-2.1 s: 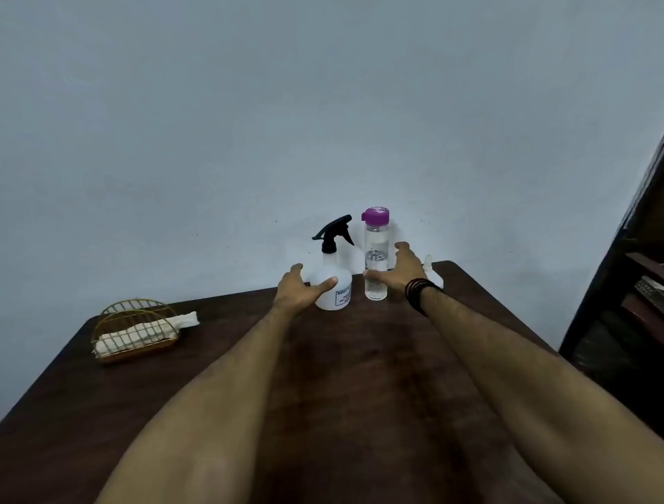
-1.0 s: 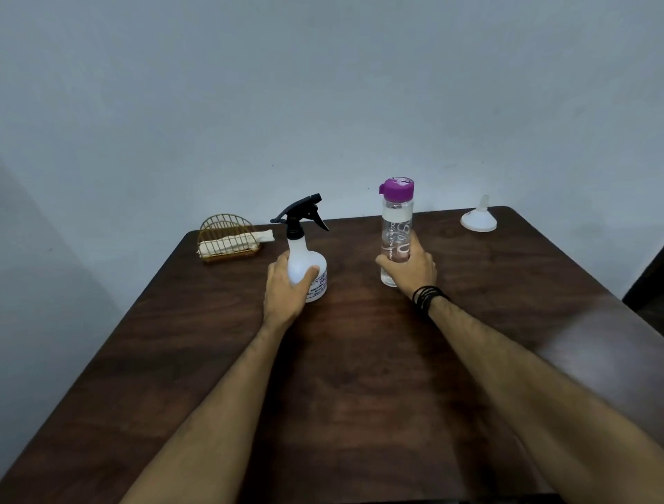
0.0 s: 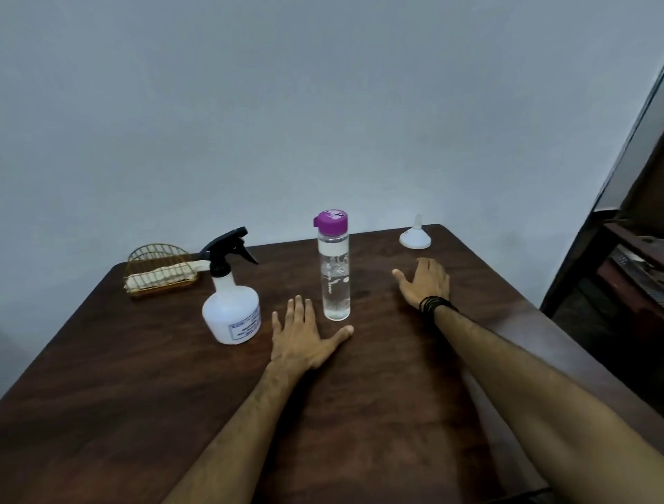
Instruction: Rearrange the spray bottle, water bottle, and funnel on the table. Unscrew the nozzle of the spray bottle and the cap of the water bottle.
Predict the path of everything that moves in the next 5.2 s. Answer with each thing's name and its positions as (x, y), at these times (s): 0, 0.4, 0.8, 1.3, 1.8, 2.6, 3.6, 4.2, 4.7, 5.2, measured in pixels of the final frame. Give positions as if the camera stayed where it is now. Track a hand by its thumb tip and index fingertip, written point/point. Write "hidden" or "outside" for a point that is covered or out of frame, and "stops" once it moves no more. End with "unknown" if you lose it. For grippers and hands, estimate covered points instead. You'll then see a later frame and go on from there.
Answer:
white plastic spray bottle: (232, 313) (232, 313) (232, 313) (232, 313) (232, 313) (255, 316) (261, 316) (258, 318) (254, 311) (255, 316)
black spray nozzle with tube: (225, 249) (225, 249) (225, 249) (225, 249) (225, 249) (246, 252) (241, 250) (146, 160) (156, 292) (191, 346)
white plastic funnel: (415, 237) (415, 237) (406, 245) (388, 294) (388, 316) stops
left hand: (350, 322)/(304, 297) (356, 317)/(310, 290) (355, 318)/(309, 291) (351, 320)/(308, 296) (326, 330)/(310, 310) (245, 265)/(252, 265) (259, 270)/(251, 260) (164, 188)/(175, 193) (172, 293)/(161, 305) (210, 360)/(181, 358)
right hand: (396, 269)/(419, 262) (399, 238)/(433, 225) (395, 254)/(409, 244) (377, 313)/(390, 286) (374, 308)/(393, 286) (237, 333)/(252, 276) (239, 335)/(255, 287) (239, 339)/(255, 289) (235, 334)/(254, 285) (236, 339)/(254, 290)

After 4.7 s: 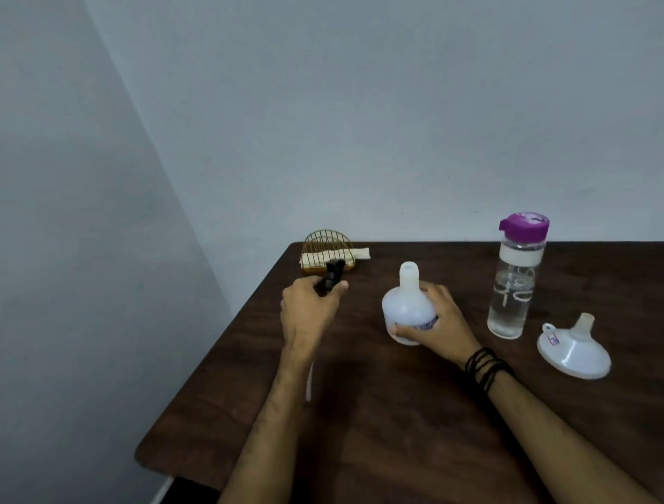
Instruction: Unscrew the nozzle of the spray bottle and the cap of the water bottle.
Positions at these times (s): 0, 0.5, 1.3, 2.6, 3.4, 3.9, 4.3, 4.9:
black spray nozzle with tube: (331, 276) (349, 330) stops
clear water bottle: (514, 289) (514, 289) (515, 287) (503, 299) (506, 300) (507, 298) (508, 298) (512, 290)
purple bottle cap: (525, 227) (525, 227) (525, 231) (511, 240) (511, 238) (513, 236) (510, 237) (392, 335)
left hand: (343, 280)/(332, 288) (363, 347)/(339, 338) (544, 244)/(508, 212) (544, 268)/(508, 207) (540, 245)/(498, 202) (542, 248)/(499, 202) (535, 241)/(502, 209) (415, 342)/(392, 314)
right hand: (392, 330)/(411, 285) (393, 335)/(411, 291) (489, 293)/(533, 272) (470, 307)/(506, 293) (470, 310)/(506, 295) (469, 308)/(505, 294) (470, 310)/(507, 295) (475, 309)/(515, 292)

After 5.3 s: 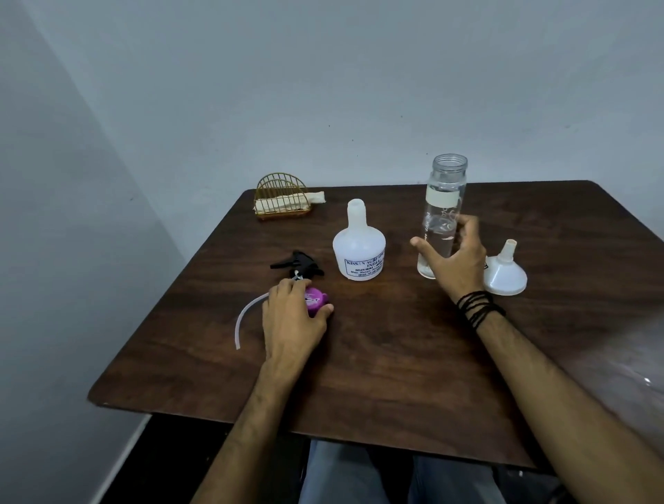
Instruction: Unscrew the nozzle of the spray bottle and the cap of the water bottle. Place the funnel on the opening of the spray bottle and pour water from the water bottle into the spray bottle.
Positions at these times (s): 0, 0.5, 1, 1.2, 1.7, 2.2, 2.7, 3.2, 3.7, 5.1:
white plastic spray bottle: (359, 249) (359, 249) (365, 251) (366, 253) (367, 256) (369, 258) (369, 258) (366, 256) (382, 258) (408, 265)
clear water bottle: (441, 220) (442, 214) (442, 214) (442, 214) (442, 214) (442, 214) (442, 214) (442, 214) (442, 218) (510, 160)
white plastic funnel: (503, 273) (503, 273) (491, 274) (487, 283) (419, 251) (385, 162) (358, 185) (354, 185) (373, 187) (409, 190)
left hand: (332, 303)/(308, 278) (390, 267)/(365, 238) (372, 227)/(359, 225) (374, 229)/(362, 229) (375, 233)/(362, 230) (376, 236)/(363, 228) (375, 239)/(359, 226) (371, 203)/(362, 198) (382, 207)/(384, 209) (414, 210)/(418, 215)
right hand: (411, 239)/(448, 222) (453, 227)/(477, 218) (487, 246)/(489, 254) (477, 247)/(504, 277) (416, 274)/(429, 273) (368, 189)/(398, 156) (354, 211)/(372, 174) (425, 174)/(475, 154) (415, 214)/(443, 190) (505, 183)/(471, 138)

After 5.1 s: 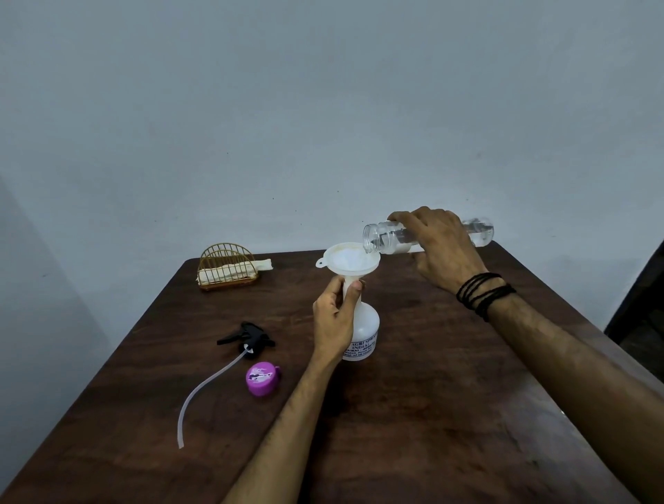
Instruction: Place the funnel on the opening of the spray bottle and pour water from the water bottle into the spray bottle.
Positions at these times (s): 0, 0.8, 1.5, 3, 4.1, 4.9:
clear water bottle: (428, 235) (433, 230) (435, 223) (437, 213) (426, 191) (416, 248)
right hand: (428, 252)/(397, 217) (430, 247)/(400, 214) (434, 239)/(401, 209) (435, 233)/(401, 206) (428, 204)/(386, 197) (403, 270)/(405, 232)

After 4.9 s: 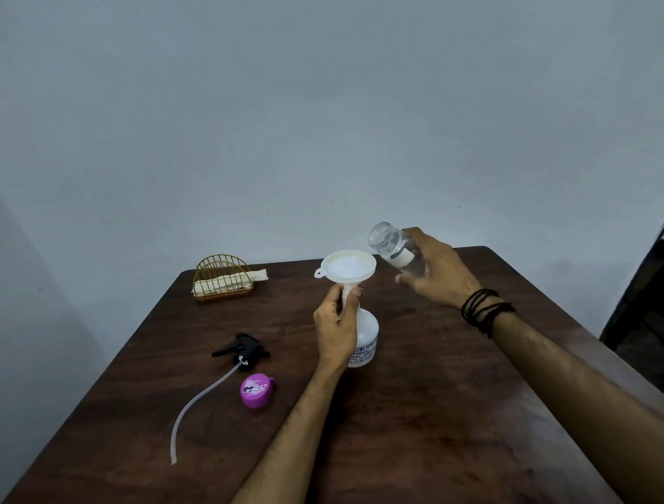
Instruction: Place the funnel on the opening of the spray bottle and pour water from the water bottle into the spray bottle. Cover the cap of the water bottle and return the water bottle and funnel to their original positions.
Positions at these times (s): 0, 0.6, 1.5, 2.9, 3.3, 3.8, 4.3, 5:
white plastic spray bottle: (358, 336) (381, 318) stops
clear water bottle: (408, 257) (436, 310) (326, 331) (323, 332) (321, 334) (323, 334) (330, 335) (438, 315)
purple bottle cap: (256, 390) (256, 390) (268, 364) (317, 276) (315, 279) (318, 282) (326, 281) (446, 260)
white plastic funnel: (349, 268) (375, 255) stops
left hand: (356, 287)/(360, 293) (388, 281)/(381, 274) (277, 367)/(270, 341) (330, 278)/(306, 250) (339, 285)/(328, 268) (319, 274)/(309, 271) (339, 286)/(327, 271) (382, 283)/(367, 275)
right hand: (396, 279)/(397, 240) (410, 314)/(430, 277) (302, 339)/(320, 295) (300, 332)/(319, 289) (299, 333)/(318, 286) (301, 333)/(320, 288) (309, 334)/(326, 291) (412, 311)/(436, 276)

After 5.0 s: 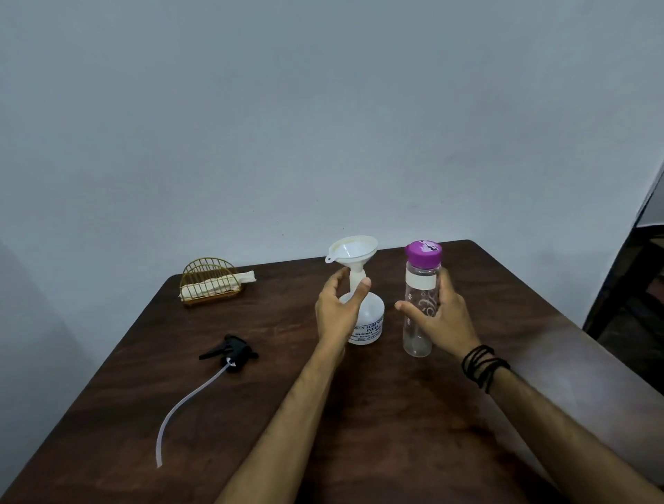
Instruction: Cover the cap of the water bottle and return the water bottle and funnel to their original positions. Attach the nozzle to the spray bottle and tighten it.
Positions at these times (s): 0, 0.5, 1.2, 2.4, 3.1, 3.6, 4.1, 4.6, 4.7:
white plastic spray bottle: (362, 315) (362, 315) (362, 315) (362, 315) (362, 315) (362, 315) (362, 315) (354, 318) (349, 323)
black spray nozzle with tube: (232, 351) (232, 351) (232, 351) (232, 351) (232, 351) (232, 351) (232, 351) (257, 344) (263, 343)
clear water bottle: (419, 308) (422, 307) (479, 288) (470, 226) (465, 225) stops
purple bottle cap: (423, 254) (425, 254) (491, 237) (477, 190) (470, 186) stops
white plastic funnel: (353, 251) (356, 223) (433, 316) (424, 259) (418, 255) stops
left hand: (366, 279)/(352, 271) (362, 241)/(358, 245) (422, 306)/(417, 304) (435, 263)/(413, 252) (440, 276)/(412, 260) (430, 345)/(423, 326) (271, 348)/(246, 331) (262, 360)/(250, 340) (262, 360)/(259, 337)
right hand: (396, 305)/(419, 270) (397, 304)/(421, 269) (452, 280)/(488, 251) (450, 252)/(471, 235) (448, 260)/(468, 256) (413, 281)/(420, 284) (371, 287)/(363, 294) (343, 314)/(355, 299) (337, 319)/(349, 304)

